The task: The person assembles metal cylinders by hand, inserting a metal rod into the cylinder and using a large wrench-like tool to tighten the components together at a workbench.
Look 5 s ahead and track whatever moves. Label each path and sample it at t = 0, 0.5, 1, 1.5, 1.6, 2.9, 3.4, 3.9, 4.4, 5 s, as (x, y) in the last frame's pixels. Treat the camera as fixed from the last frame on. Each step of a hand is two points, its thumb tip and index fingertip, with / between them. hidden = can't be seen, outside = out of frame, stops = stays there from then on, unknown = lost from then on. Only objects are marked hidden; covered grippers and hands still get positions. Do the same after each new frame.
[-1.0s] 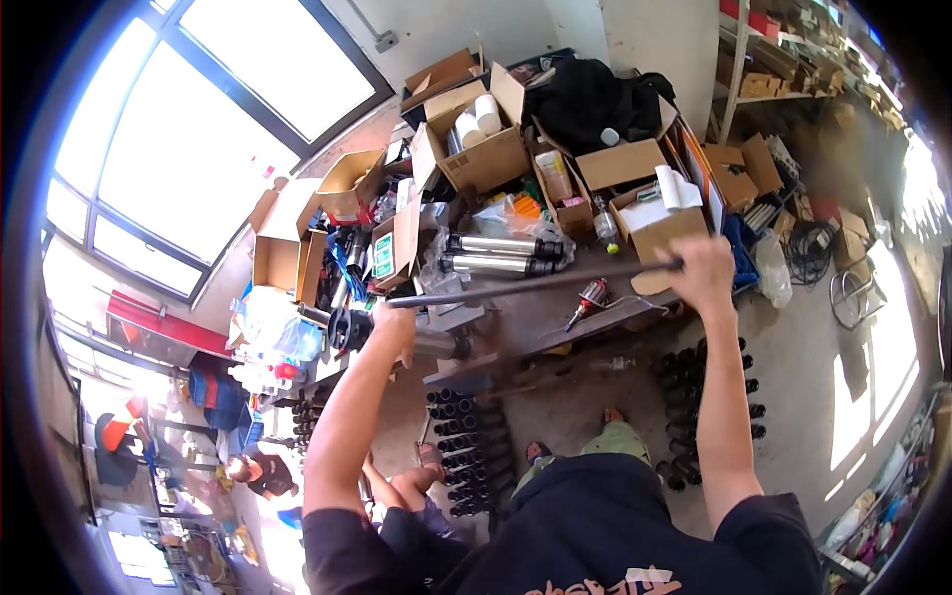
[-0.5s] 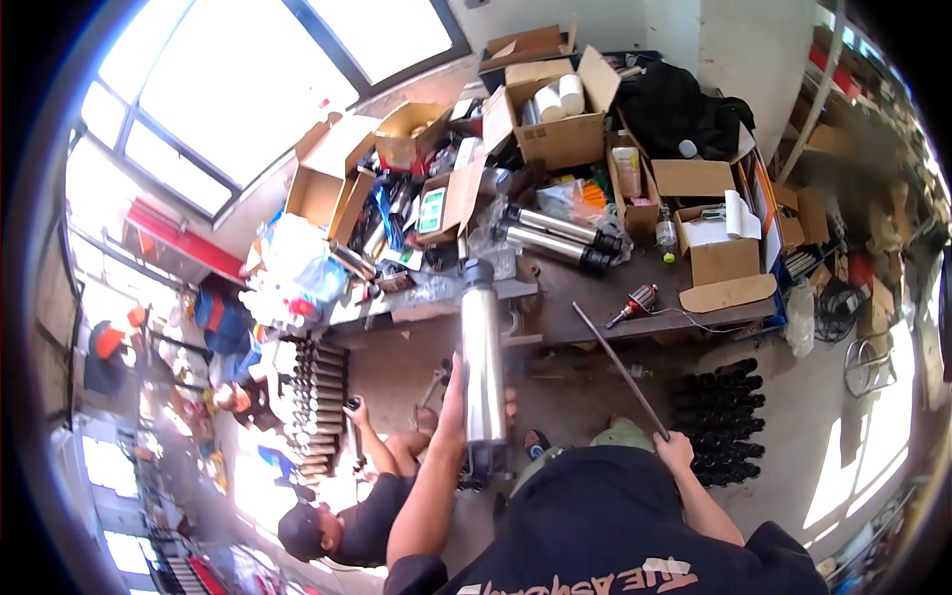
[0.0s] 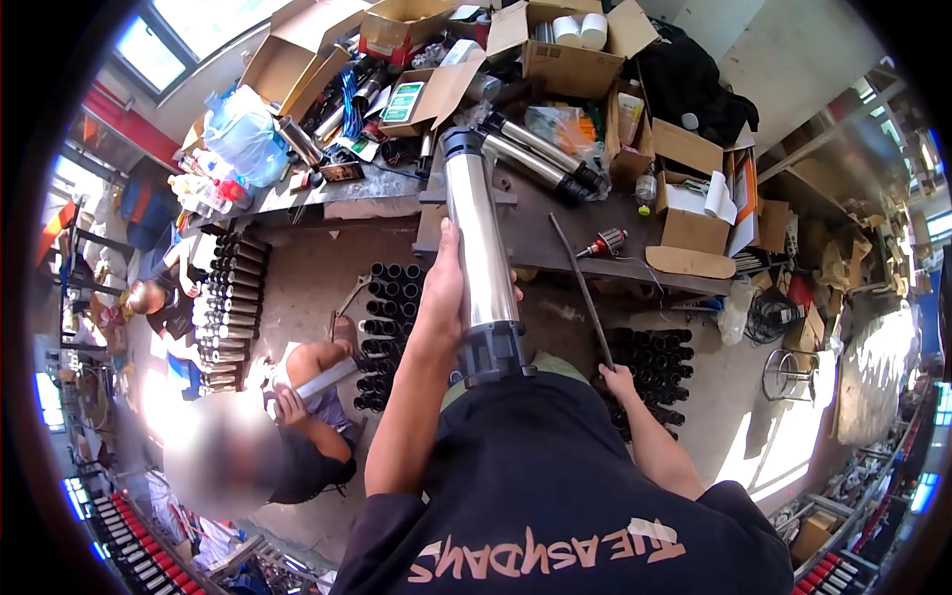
steel cylinder with black end caps: (479, 253) (468, 227) (430, 223) (432, 235) (426, 233) (455, 261) (446, 193) (439, 161) stops
long dark metal rod: (583, 289) (578, 284) (572, 287) (574, 290) (575, 289) (577, 284) (548, 190) (569, 119) (566, 125) (566, 128)
left hand: (444, 221)/(497, 246) (432, 212)/(499, 219) (393, 207)/(457, 193) (396, 218)/(453, 211) (374, 231)/(432, 215) (429, 239)/(475, 246) (429, 178)/(451, 172) (425, 159)/(446, 160) (424, 165)/(461, 184) (425, 171)/(466, 188)
right hand: (599, 365)/(602, 377) (593, 369)/(598, 379) (587, 372)/(591, 380) (596, 369)/(600, 379) (595, 369)/(598, 378) (597, 361)/(599, 375) (621, 326)/(632, 339) (675, 137)/(676, 133) (670, 131)/(673, 134) (658, 136)/(674, 143)

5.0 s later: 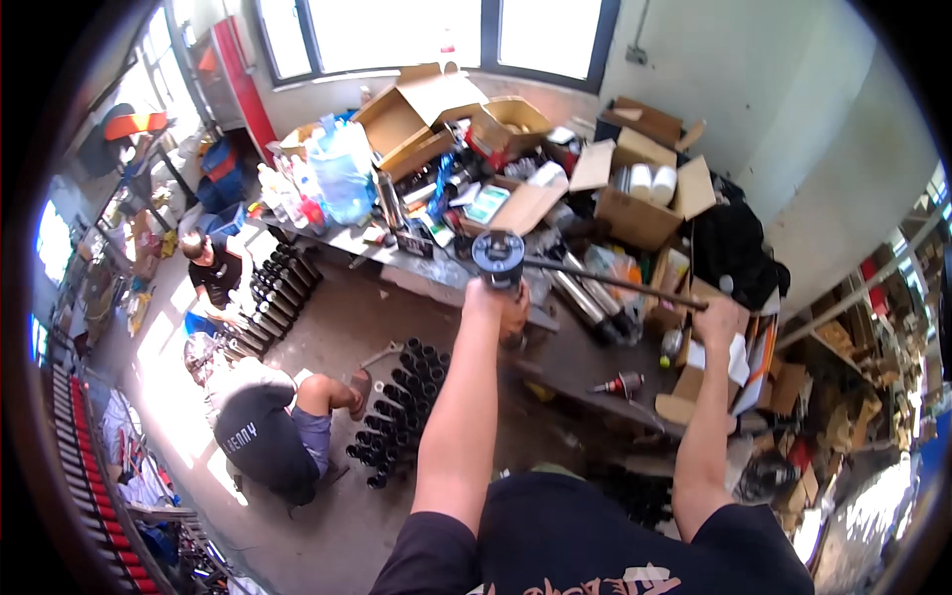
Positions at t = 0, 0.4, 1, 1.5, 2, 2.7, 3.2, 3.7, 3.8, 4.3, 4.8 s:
steel cylinder with black end caps: (501, 274) (522, 334) (515, 271) (493, 283) (465, 303) (456, 317) (468, 313) (474, 324) (473, 327) (470, 325) (526, 328)
long dark metal rod: (613, 281) (635, 337) (575, 342) (567, 354) (563, 364) (560, 369) (560, 369) (560, 369) (560, 369) (560, 369) (594, 363)
left hand: (492, 281)/(520, 306) (502, 304)/(529, 300) (511, 304)/(533, 276) (453, 310)/(520, 297) (437, 305)/(485, 297) (430, 312)/(482, 307) (443, 301)/(489, 308) (442, 310)/(486, 322) (442, 310)/(486, 324) (440, 310)/(491, 318) (537, 361)/(526, 335)
right hand: (688, 298)/(701, 305) (635, 391)/(642, 398) (574, 415)/(577, 419) (571, 437)/(585, 438) (580, 450)/(595, 448) (561, 465)/(579, 463) (568, 473)/(586, 473) (567, 482)/(582, 483) (566, 480)/(580, 482) (557, 479)/(569, 482) (590, 426)/(601, 423)

